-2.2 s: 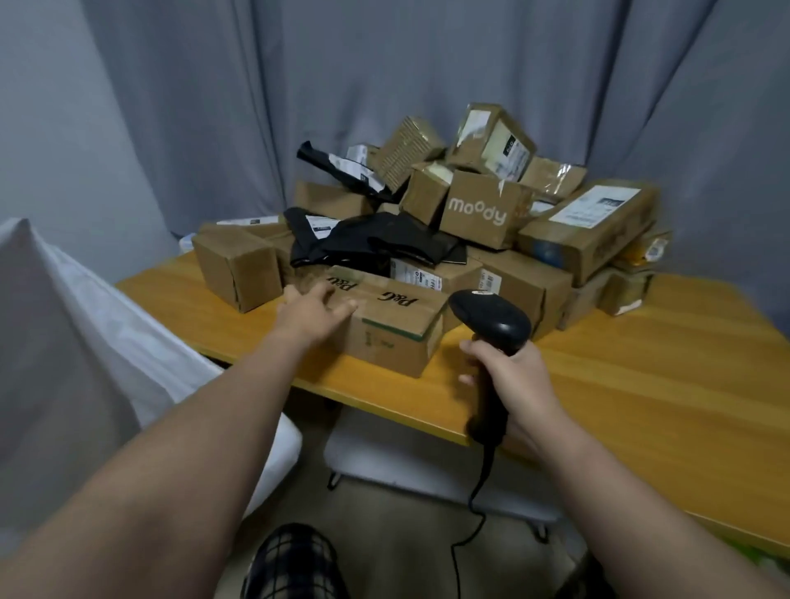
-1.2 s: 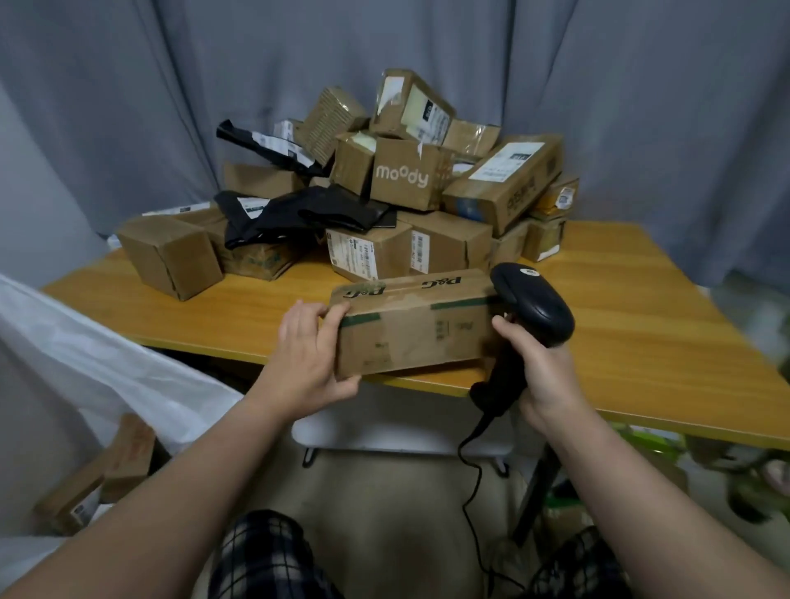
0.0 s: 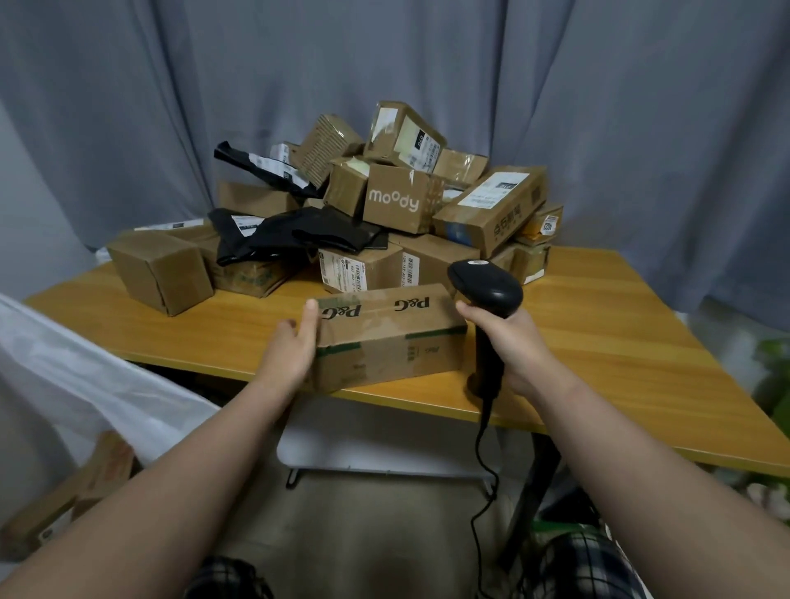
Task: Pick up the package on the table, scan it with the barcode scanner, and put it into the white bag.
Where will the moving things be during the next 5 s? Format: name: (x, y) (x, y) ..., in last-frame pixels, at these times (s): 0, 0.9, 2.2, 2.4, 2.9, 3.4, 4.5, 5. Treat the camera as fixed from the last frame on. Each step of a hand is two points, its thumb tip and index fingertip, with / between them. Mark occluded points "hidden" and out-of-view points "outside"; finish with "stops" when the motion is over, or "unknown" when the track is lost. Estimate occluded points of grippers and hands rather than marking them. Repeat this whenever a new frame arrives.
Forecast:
black barcode scanner: (486, 309) (494, 337) (458, 322) (460, 328) (460, 334) (402, 317) (169, 463) (169, 342)
P&G cardboard box with green tape: (388, 336) (376, 341) (356, 293) (356, 293) (355, 293) (335, 275) outside (122, 546)
left hand: (322, 299)/(309, 318) (330, 292)/(303, 320) (382, 321)/(307, 255) (381, 320)/(306, 254) (383, 319)/(308, 253) (357, 301)/(272, 248) outside (57, 456)/(31, 464)
right hand: (457, 299)/(469, 290) (454, 336)/(477, 307) (425, 322)/(437, 354) (427, 329)/(435, 358) (426, 335)/(434, 356) (368, 326)/(375, 332) (186, 490)/(174, 484) (176, 380)/(173, 375)

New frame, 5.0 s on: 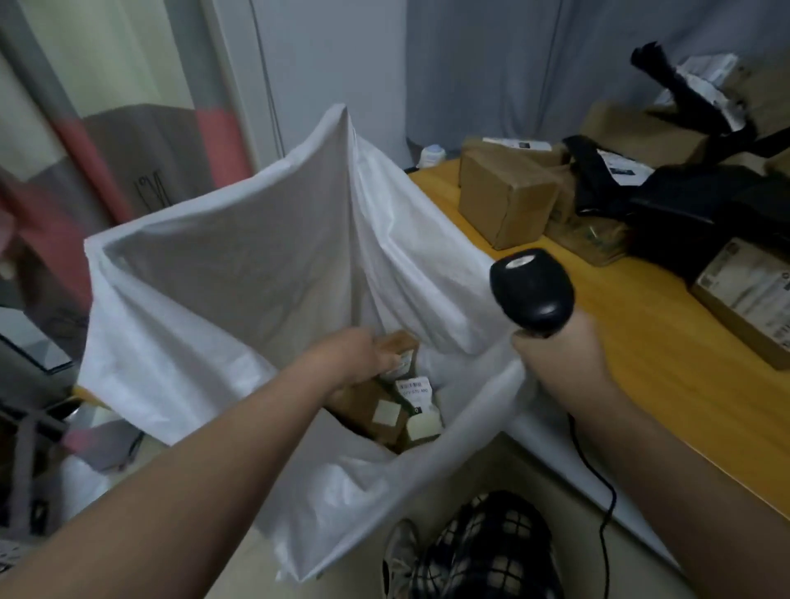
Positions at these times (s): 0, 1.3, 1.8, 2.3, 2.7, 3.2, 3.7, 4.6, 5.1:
black barcode scanner: (533, 299) (648, 252) (740, 334) outside outside outside outside outside outside
small plain cardboard box with white label: (507, 195) (504, 198) (622, 265) (725, 366) (758, 373) (789, 352) (784, 369) (772, 361) (776, 355)
left hand: (397, 350)/(372, 340) (567, 185)/(552, 169) (605, 260)/(625, 197) (724, 347)/(688, 296) (757, 403)/(747, 247) (786, 341)/(750, 239) (783, 434)/(697, 279) (762, 388)/(701, 288) (758, 375)/(699, 290)
right hand: (519, 341)/(528, 339) (618, 231)/(617, 244) (694, 307)/(699, 297) outside outside outside outside outside outside

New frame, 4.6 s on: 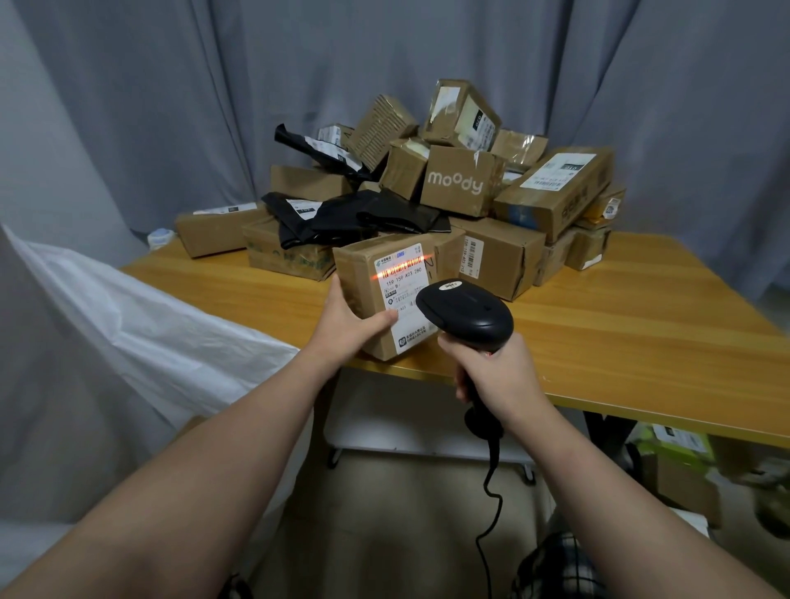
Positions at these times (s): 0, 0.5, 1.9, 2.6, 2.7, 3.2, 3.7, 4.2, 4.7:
black barcode scanner: (469, 332) (470, 344) (187, 399) (267, 338) (301, 305) (478, 277) (500, 268) (470, 257) (471, 254)
small plain cardboard box with white label: (386, 294) (382, 290) (98, 549) (168, 447) (168, 447) hidden hidden hidden hidden
black mailer bag labeled 060: (397, 214) (397, 214) (397, 214) (397, 214) (397, 214) (397, 214) (397, 214) (399, 211) (407, 136)
left hand: (398, 312)/(353, 269) (392, 305)/(352, 271) (128, 556)/(92, 542) (197, 351)/(187, 330) (237, 316)/(228, 296) (421, 272)/(417, 233) (423, 260)/(429, 231) (393, 223)/(401, 214) (330, 95)/(325, 107)
right hand: (437, 337)/(446, 351) (439, 353)/(449, 365) (170, 419)/(180, 408) (249, 354)/(263, 359) (281, 319)/(292, 321) (454, 281)/(459, 290) (475, 267)/(478, 278) (445, 253)/(447, 261) (446, 253)/(446, 260)

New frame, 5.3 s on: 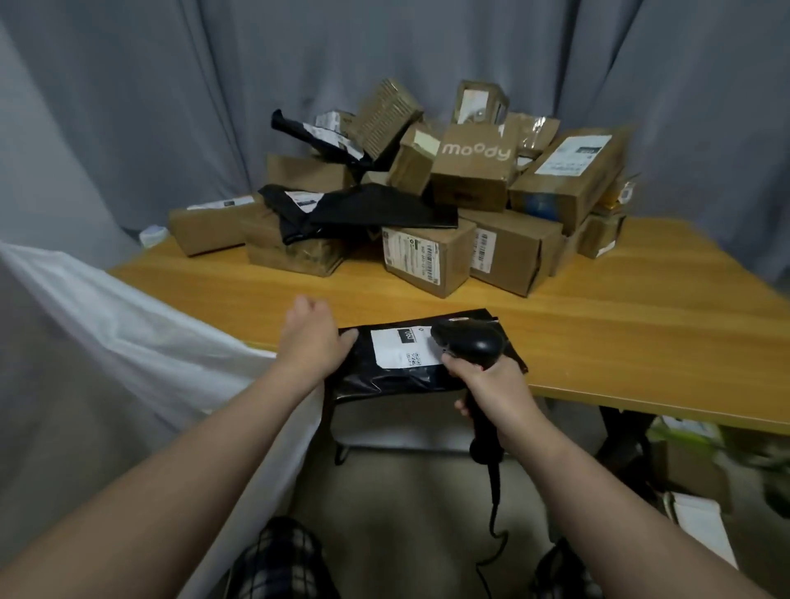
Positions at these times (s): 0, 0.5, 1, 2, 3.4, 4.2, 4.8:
black barcode scanner: (473, 363) (494, 363) (484, 325) (473, 328) (247, 354) (511, 262) (507, 278)
black mailer bag labeled 060: (413, 356) (415, 350) (389, 252) (382, 256) (101, 471) hidden hidden
small taped cardboard box with barcode label: (428, 256) (428, 256) (428, 256) (428, 256) (428, 256) (427, 260) (433, 273)
left hand: (355, 328)/(324, 309) (421, 359)/(411, 338) (370, 264)/(376, 259) (363, 267)/(363, 263) (165, 381)/(164, 370) (419, 236)/(370, 242) (420, 282)/(385, 264)
right hand: (439, 353)/(448, 354) (464, 354)/(468, 346) (450, 321)/(451, 335) (435, 325)/(437, 339) (222, 365)/(233, 374) (482, 265)/(482, 267) (482, 284)/(481, 273)

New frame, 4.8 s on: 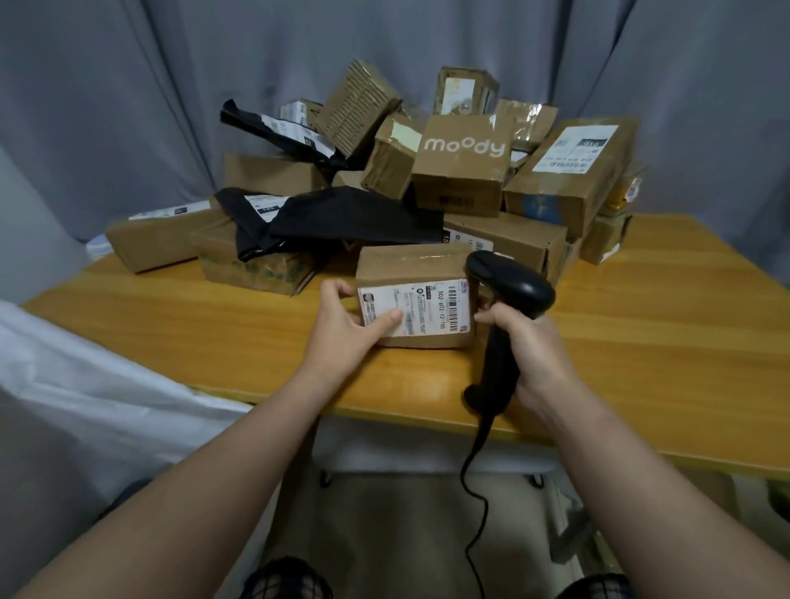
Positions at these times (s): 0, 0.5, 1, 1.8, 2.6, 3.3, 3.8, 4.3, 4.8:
black barcode scanner: (506, 309) (537, 347) (508, 395) (510, 398) (212, 408) (134, 455) (299, 377) (475, 297) (505, 311)
small taped cardboard box with barcode label: (416, 295) (416, 324) (385, 306) (384, 302) (57, 324) (89, 485) (82, 504) stops
black mailer bag labeled 122: (355, 219) (355, 219) (355, 219) (355, 219) (355, 219) (355, 219) (355, 219) (359, 222) (375, 172)
left hand: (400, 310)/(358, 288) (441, 335)/(411, 259) (410, 347)/(347, 305) (407, 336)/(354, 303) (88, 386)/outside (97, 483)/(27, 482) (217, 380)/(191, 347) (379, 264)/(359, 210) (321, 186)/(334, 180)
right hand: (475, 315)/(475, 301) (492, 347)/(496, 340) (466, 391)/(480, 422) (471, 400)/(479, 421) (179, 447)/(200, 459) (115, 484)/(130, 480) (270, 396)/(278, 399) (441, 299)/(446, 300) (470, 313)/(476, 321)

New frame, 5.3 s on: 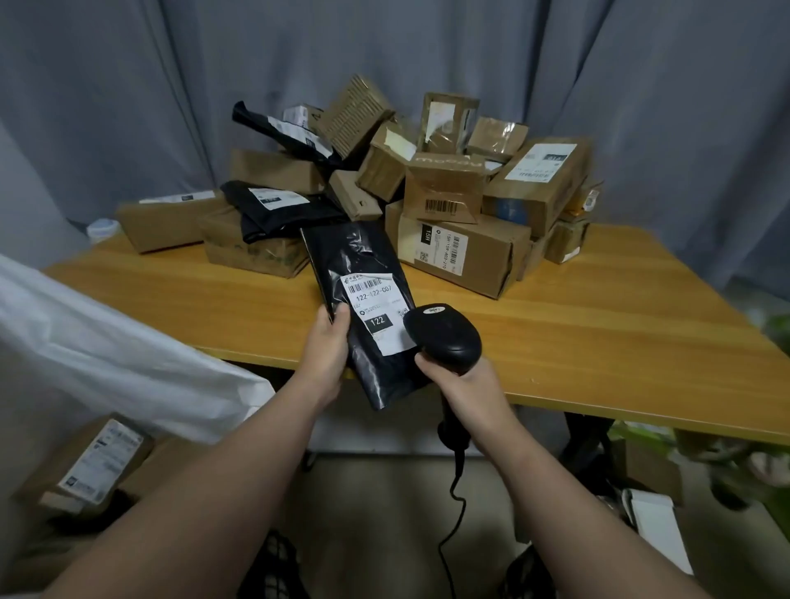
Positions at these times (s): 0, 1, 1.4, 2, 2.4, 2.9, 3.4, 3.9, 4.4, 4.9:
black barcode scanner: (444, 353) (440, 343) (441, 340) (436, 347) (438, 339) (448, 347) (458, 347) (452, 345) (457, 347) (440, 328)
black mailer bag labeled 122: (367, 309) (379, 320) (386, 347) (372, 346) (373, 322) (372, 314) (368, 312) (361, 307) stops
left hand: (350, 306)/(355, 301) (381, 331)/(363, 304) (374, 309)/(383, 304) (372, 289)/(365, 286) (385, 266)/(382, 272) (380, 258)/(377, 265) (363, 255)/(366, 263) (353, 248)/(358, 256) (346, 250)/(347, 255) (344, 249)/(342, 250)
right hand: (412, 356)/(417, 337) (410, 346)/(419, 341) (425, 352)/(430, 354) (419, 362)/(429, 356) (415, 362)/(432, 371) (424, 367)/(440, 370) (430, 369)/(437, 356) (428, 366)/(434, 356) (435, 367)/(455, 381) (423, 347)/(455, 360)

